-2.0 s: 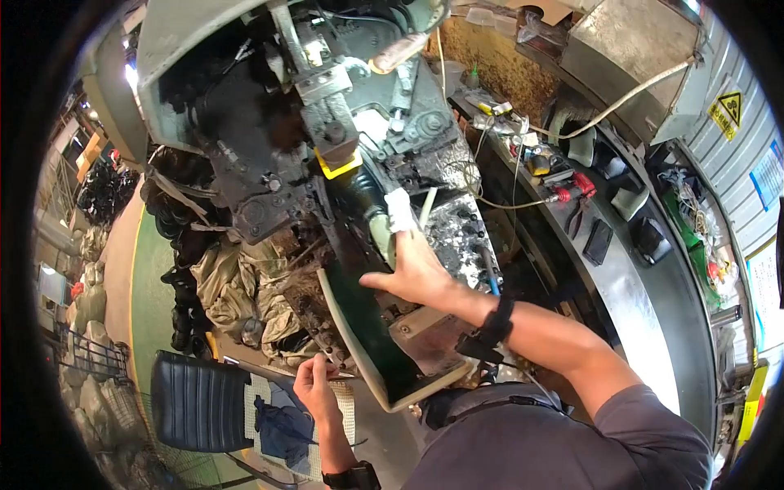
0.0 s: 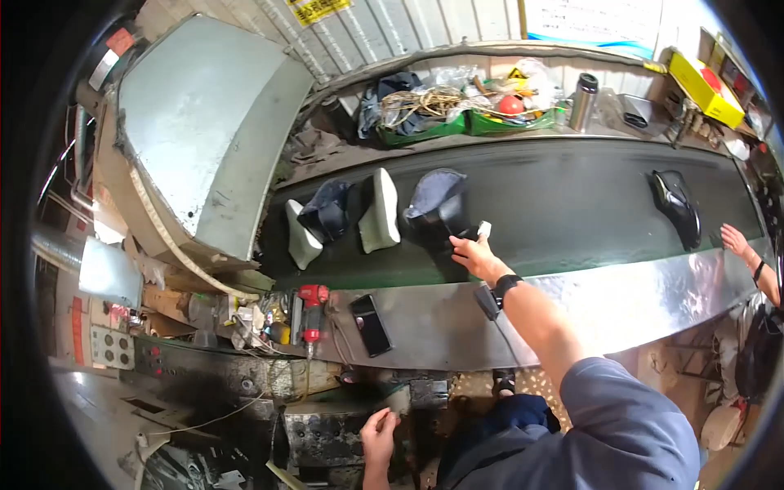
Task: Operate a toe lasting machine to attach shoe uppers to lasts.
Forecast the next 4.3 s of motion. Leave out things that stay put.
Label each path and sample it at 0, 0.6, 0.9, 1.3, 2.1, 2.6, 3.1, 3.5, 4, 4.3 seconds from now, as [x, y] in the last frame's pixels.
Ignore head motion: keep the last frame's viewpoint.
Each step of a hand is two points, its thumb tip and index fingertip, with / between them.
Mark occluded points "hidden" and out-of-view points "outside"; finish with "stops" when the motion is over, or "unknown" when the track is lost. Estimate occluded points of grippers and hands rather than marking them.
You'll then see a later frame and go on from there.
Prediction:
black leather shoe upper: [437, 208] [529, 323] [546, 348] [553, 300] [490, 328] [501, 348] [472, 360] [394, 455] outside outside
pale green shoe last: [380, 213] [388, 208] [396, 215] [474, 311] [511, 357] [522, 381] [511, 406] [453, 487] outside outside
left hand: [392, 416]/[389, 410] [408, 241]/[377, 223] [406, 255]/[384, 224] [488, 367]/[505, 355] [455, 272]/[452, 278] [491, 309]/[459, 301] [447, 315]/[439, 316] [346, 403]/[342, 403] outside outside
right hand: [455, 240]/[471, 232] [572, 365]/[580, 347] [594, 387]/[583, 374] [602, 330]/[584, 327] [500, 387]/[522, 351] [522, 404]/[532, 364] [522, 414]/[526, 362] [420, 422]/[420, 389] outside outside

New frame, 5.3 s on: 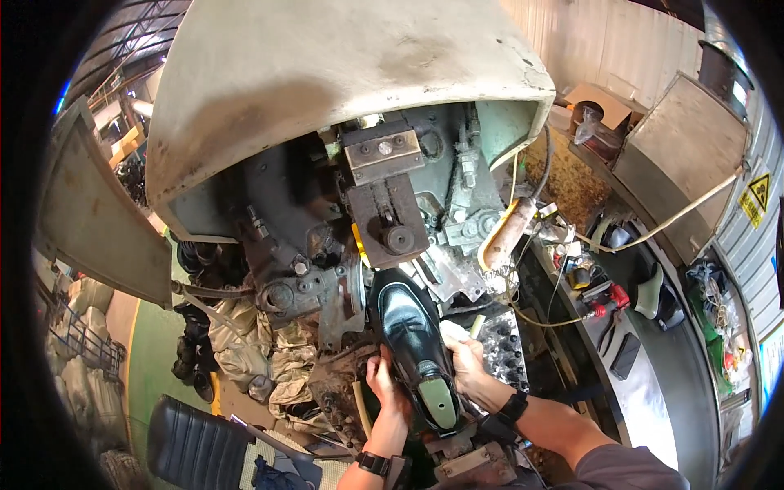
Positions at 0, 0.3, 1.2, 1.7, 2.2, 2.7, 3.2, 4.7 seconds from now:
black leather shoe upper: [410, 333] [408, 334] [410, 327] [410, 327] [410, 327] [421, 338] [421, 340] [433, 341]
pale green shoe last: [437, 401] [438, 402] [441, 399] [441, 399] [441, 399] [432, 383] stops
left hand: [381, 350]/[388, 357] [379, 347]/[386, 356] [333, 405]/[317, 394] [343, 421]/[338, 431] [335, 396]/[319, 381] [449, 378]/[404, 350] [442, 376]/[399, 352] [450, 380]/[404, 355]
right hand: [440, 333]/[438, 329] [438, 329]/[435, 326] [516, 329]/[518, 327] [555, 330]/[552, 333] [486, 370]/[494, 364] [482, 366]/[488, 361] [482, 365]/[485, 361] [482, 360]/[486, 358]

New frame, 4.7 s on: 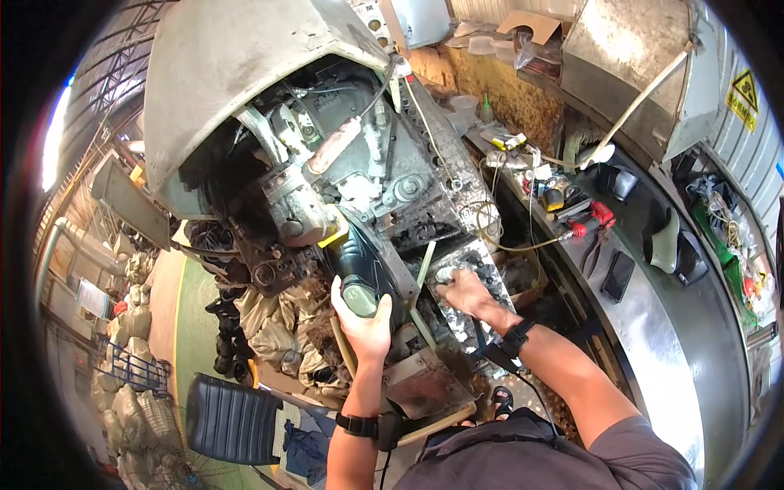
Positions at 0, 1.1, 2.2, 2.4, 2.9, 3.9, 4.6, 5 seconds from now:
black leather shoe upper: [355, 260] [343, 261] [563, 365] [630, 377] [728, 434] stops
pale green shoe last: [359, 298] [370, 294] [602, 387] [662, 373] hidden hidden hidden hidden
black leather shoe upper: [691, 260] [691, 260] [691, 260] [691, 260] [691, 260] [694, 386] [686, 390] [657, 364]
pale green shoe last: [664, 243] [664, 243] [664, 243] [664, 243] [664, 243] [670, 264] [676, 346] [656, 378]
left hand: [387, 298]/[340, 278] [332, 297]/[335, 287] [530, 308]/[542, 308] [588, 340]/[590, 335] [541, 355]/[537, 347] [665, 299]/[664, 259] [655, 403]/[654, 397] [673, 321]/[666, 323]
right hand: [441, 287]/[450, 286] [358, 321]/[386, 260] [588, 417]/[619, 382] [666, 395]/[667, 383] [694, 354]/[689, 351] [675, 430]/[673, 430] [691, 430]/[687, 430] [627, 410]/[642, 401]

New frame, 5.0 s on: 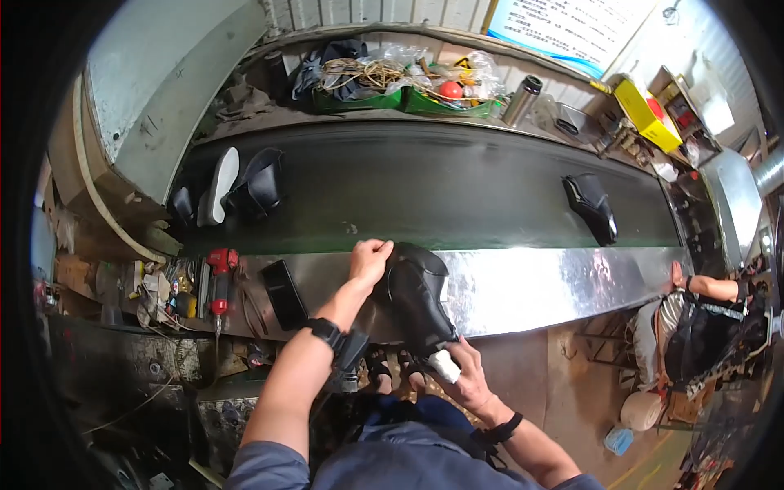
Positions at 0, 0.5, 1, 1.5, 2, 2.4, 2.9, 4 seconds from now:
black leather shoe upper: [416, 298] [412, 316] [391, 336] [305, 469] outside outside stops
pale green shoe last: [430, 321] [449, 354] [443, 371] outside outside outside outside outside
left hand: [388, 241]/[385, 248] [389, 267]/[368, 274] [360, 289]/[354, 291] [221, 443]/[220, 442] outside outside outside outside
right hand: [436, 374]/[437, 360] [443, 377]/[457, 329] [447, 393]/[448, 336] [316, 431]/[296, 401] outside outside outside outside

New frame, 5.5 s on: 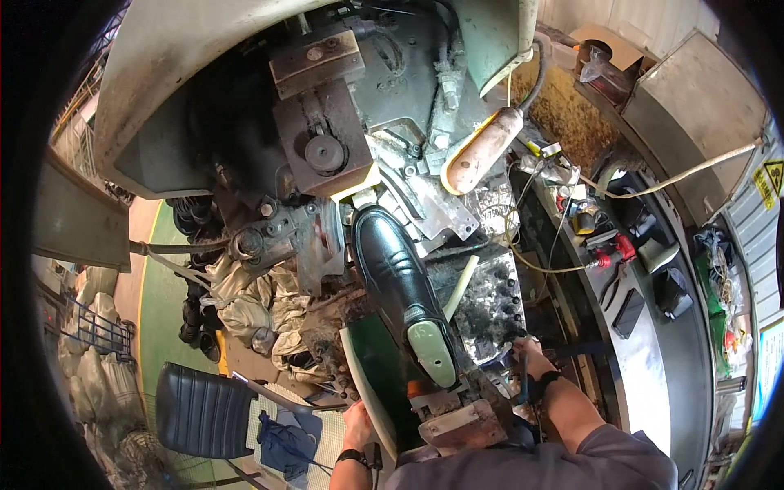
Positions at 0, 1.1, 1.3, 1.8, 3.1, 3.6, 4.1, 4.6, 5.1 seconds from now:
black leather shoe upper: [394, 272] [394, 272] [394, 272] [394, 272] [405, 292] [413, 295] [416, 298] [420, 303] [402, 303]
left hand: [368, 402]/[371, 398] [328, 357]/[317, 352] [327, 352]/[318, 344] [450, 328]/[396, 297] [442, 338]/[384, 301] [443, 339]/[386, 303] [440, 339]/[386, 304] [441, 335]/[389, 300] [394, 329]/[387, 310]
right hand: [519, 341]/[516, 340] [507, 285]/[512, 274] [493, 303]/[492, 292] [478, 331]/[488, 324] [476, 325]/[479, 318] [479, 325]/[481, 318] [482, 325]/[485, 320] [485, 317]/[492, 315] [416, 366]/[448, 301]

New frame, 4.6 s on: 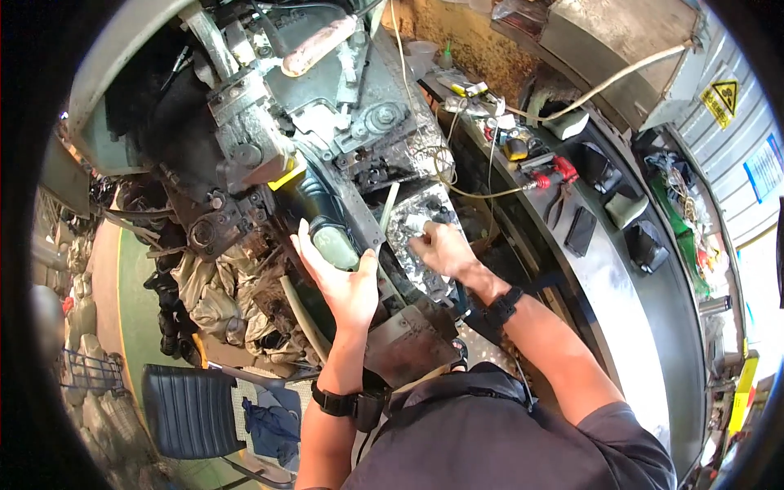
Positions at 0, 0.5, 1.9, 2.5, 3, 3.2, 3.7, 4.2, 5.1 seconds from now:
black leather shoe upper: [318, 208] [305, 213] [670, 369] [698, 393] stops
black leather shoe upper: [646, 247] [646, 247] [646, 247] [701, 275] [642, 366] [635, 382] [678, 346] [627, 330] [613, 340]
pale green shoe last: [625, 208] [625, 208] [625, 208] [625, 208] [628, 228] [628, 230] [639, 310] [638, 290] [599, 378]
left hand: [363, 255]/[303, 223] [317, 254]/[310, 239] [526, 294]/[521, 289] [560, 275]/[560, 257] [621, 254]/[622, 222] [617, 252]/[625, 222] [610, 346]/[627, 351] [627, 289]/[620, 290] [623, 315]/[610, 300]
right hand: [415, 241]/[425, 240] [345, 290]/[365, 221] [669, 382]/[665, 381] [657, 287]/[658, 293] [639, 394]/[636, 393] [640, 419]/[633, 409] [654, 397]/[647, 388] [602, 372]/[617, 359] [589, 387]/[615, 369]

